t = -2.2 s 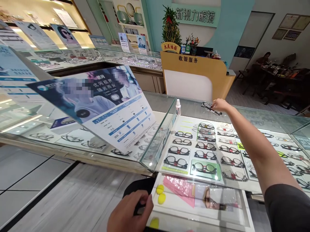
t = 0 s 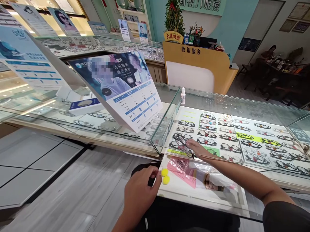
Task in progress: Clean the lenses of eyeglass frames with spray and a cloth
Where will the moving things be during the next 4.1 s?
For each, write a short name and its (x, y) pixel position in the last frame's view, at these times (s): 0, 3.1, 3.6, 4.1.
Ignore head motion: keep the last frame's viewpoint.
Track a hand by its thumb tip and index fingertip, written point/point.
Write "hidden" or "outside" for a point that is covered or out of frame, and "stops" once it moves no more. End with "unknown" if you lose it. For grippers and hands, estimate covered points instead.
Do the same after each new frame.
black-framed eyeglasses: (183, 145) (187, 119) stops
right hand: (185, 142)/(187, 148) (189, 114)/(188, 115) (188, 113)/(187, 117) (181, 113)/(181, 113)

